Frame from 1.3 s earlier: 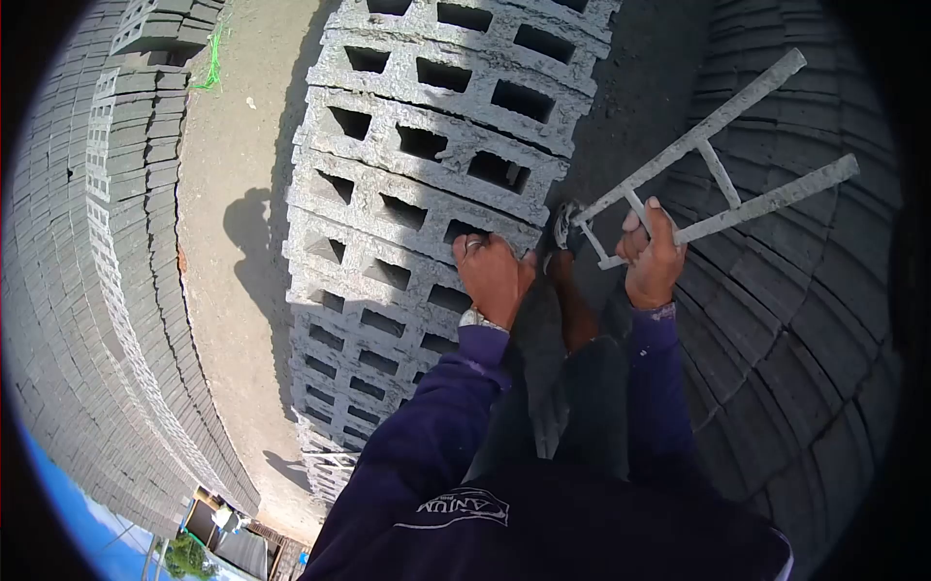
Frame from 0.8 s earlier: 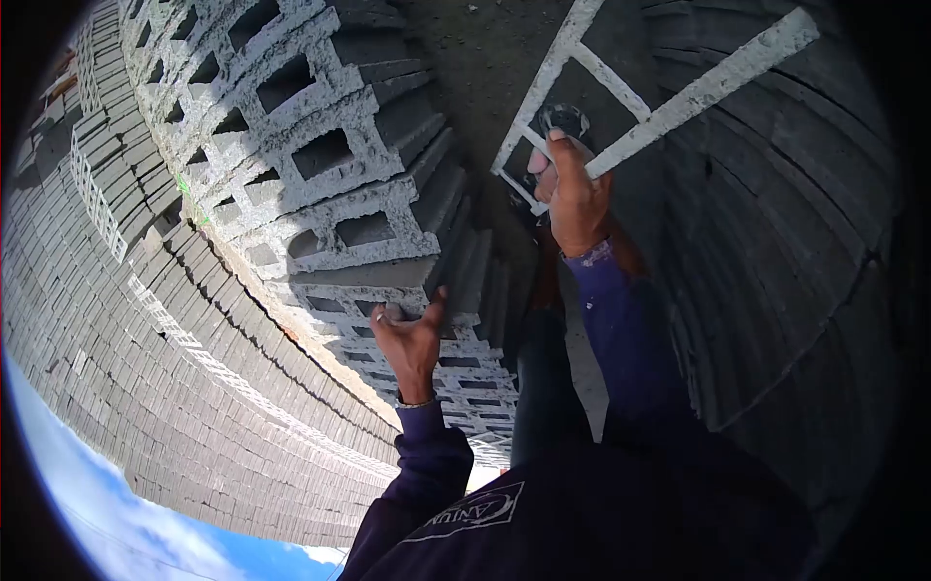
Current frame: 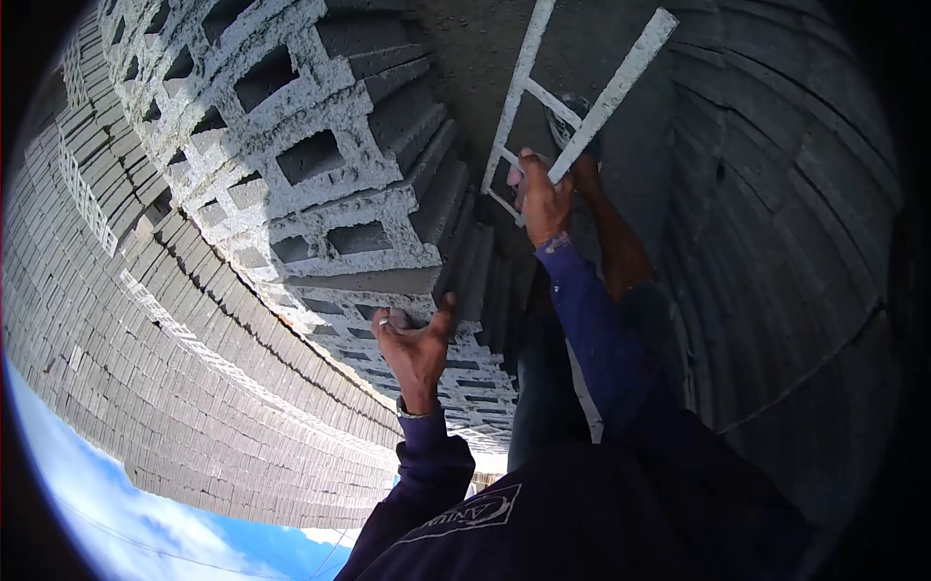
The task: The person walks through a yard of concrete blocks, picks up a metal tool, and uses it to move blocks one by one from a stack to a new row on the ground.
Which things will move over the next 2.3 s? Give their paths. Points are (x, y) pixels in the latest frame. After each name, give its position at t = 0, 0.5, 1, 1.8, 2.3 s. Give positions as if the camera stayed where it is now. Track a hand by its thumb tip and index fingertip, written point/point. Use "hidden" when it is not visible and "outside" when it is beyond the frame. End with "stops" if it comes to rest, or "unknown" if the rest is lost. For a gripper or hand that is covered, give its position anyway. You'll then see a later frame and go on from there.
ladder-shaped metal tool: (564, 116) (638, 69) (653, 13) outside hidden
gray hollow concrete block: (364, 301) (319, 309) hidden hidden hidden
gray hollow concrete block: (308, 247) (299, 247) (329, 249) (271, 250) hidden
left hand: (446, 296)/(423, 300) (425, 222)/(374, 231) (419, 244)/(362, 251) (393, 237)/(347, 235) (373, 127)/(345, 149)
right hand: (529, 152)/(520, 178) (593, 125)/(574, 160) (582, 27)/(564, 75) (633, 27)/(618, 69) unknown

